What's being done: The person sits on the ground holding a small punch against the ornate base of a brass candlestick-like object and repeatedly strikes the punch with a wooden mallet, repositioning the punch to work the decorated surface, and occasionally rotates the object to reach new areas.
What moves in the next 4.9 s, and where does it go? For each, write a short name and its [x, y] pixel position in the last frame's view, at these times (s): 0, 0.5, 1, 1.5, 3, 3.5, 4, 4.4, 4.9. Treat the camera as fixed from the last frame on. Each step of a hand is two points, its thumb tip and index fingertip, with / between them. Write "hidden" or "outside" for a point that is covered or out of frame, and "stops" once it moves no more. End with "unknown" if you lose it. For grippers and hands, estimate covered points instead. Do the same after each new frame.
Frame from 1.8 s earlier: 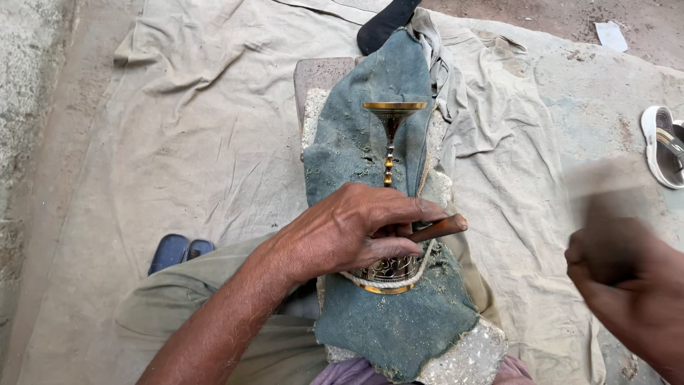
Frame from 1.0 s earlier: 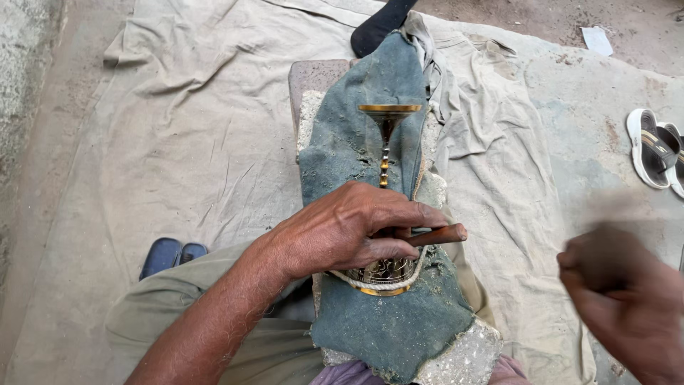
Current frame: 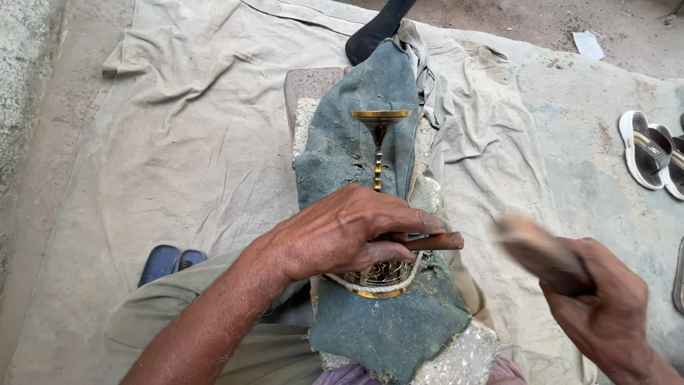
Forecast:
wooden mallet stick: [543, 253] [537, 258] [543, 257] [495, 249] [489, 186] [469, 184] [452, 186] [488, 162] [443, 190]
small brown punch: [430, 243] [430, 245] [428, 246] [418, 239] [371, 209] [353, 209] [352, 209] [360, 207] [354, 201]
left hand: [410, 267]/[445, 226] [413, 265]/[446, 225] [409, 268]/[444, 232] [402, 258]/[433, 224] [379, 235]/[382, 189] [365, 237]/[350, 198] [361, 233]/[349, 194] [369, 234]/[357, 193] [363, 235]/[353, 194]
right hand: [549, 277]/[559, 254] [544, 282]/[558, 253] [535, 273]/[542, 252] [513, 278]/[518, 251] [501, 231]/[518, 182] [498, 235]/[492, 182] [493, 214]/[479, 165] [490, 225]/[498, 177] [486, 233]/[476, 178]

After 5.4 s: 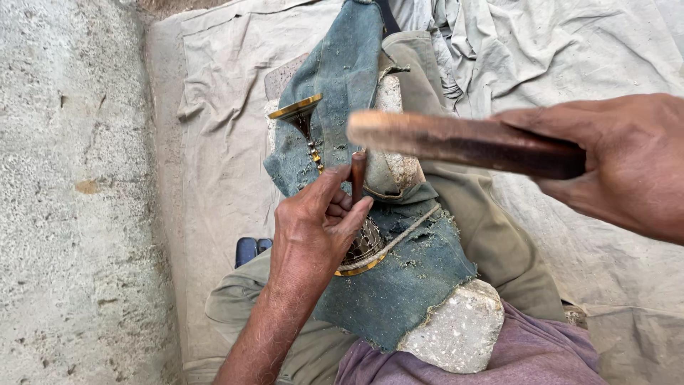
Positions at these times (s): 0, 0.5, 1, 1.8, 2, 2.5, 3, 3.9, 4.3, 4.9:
wooden mallet stick: [466, 142] [478, 112] [489, 108] [484, 123] [525, 83] [480, 131] [563, 91] [442, 95] [402, 148] [410, 165]
small brown punch: [357, 179] [360, 177] [363, 176] [358, 176] [362, 183] [350, 179] [349, 184] [320, 209] [324, 202] [333, 204]
left hand: [371, 206]/[354, 168] [371, 206]/[356, 165] [371, 206]/[357, 163] [370, 206]/[357, 169] [374, 206]/[360, 166] [367, 201]/[351, 167] [365, 207]/[343, 172] [348, 214]/[326, 205] [353, 213]/[322, 196] [356, 210]/[326, 183]
right hand: [530, 176]/[492, 123] [519, 182]/[501, 116] [532, 182]/[499, 125] [536, 183]/[514, 127] [539, 179]/[513, 120] [545, 168]/[528, 109] [531, 168]/[539, 75] [524, 156]/[497, 79] [505, 169]/[458, 99] [508, 163]/[460, 104]

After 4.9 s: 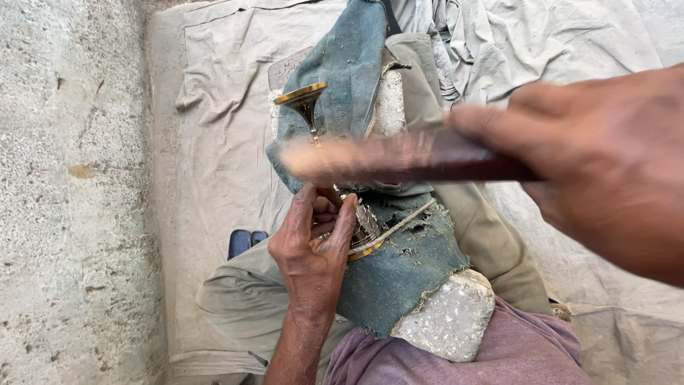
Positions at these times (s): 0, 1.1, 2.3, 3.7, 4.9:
wooden mallet stick: [408, 158] [404, 109] [431, 101] [424, 133] [550, 151]
small brown punch: [331, 196] [334, 186] [335, 187] [346, 179] [382, 196]
left hand: [353, 202]/[325, 175] [354, 199]/[326, 169] [355, 200]/[329, 176] [364, 202]/[341, 172] [386, 225]/[388, 180]
right hand: [503, 158]/[459, 100] [488, 162]/[450, 97] [510, 149]/[476, 101] [485, 149]/[460, 98] [540, 234]/[542, 204]

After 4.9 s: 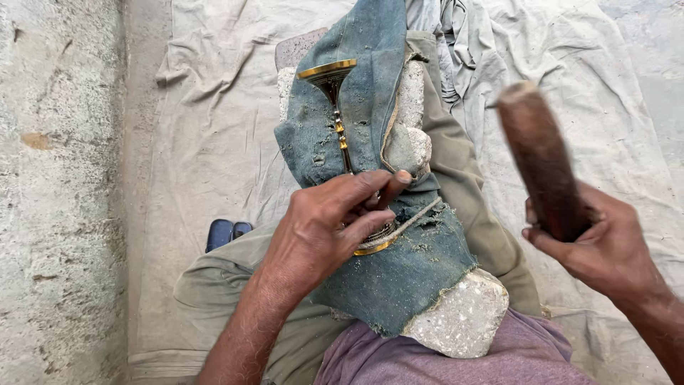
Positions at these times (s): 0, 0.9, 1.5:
wooden mallet stick: [543, 160] [570, 131] [491, 169]
right hand: [529, 239]/[532, 211] [542, 212]/[536, 179] [545, 196]/[537, 164]

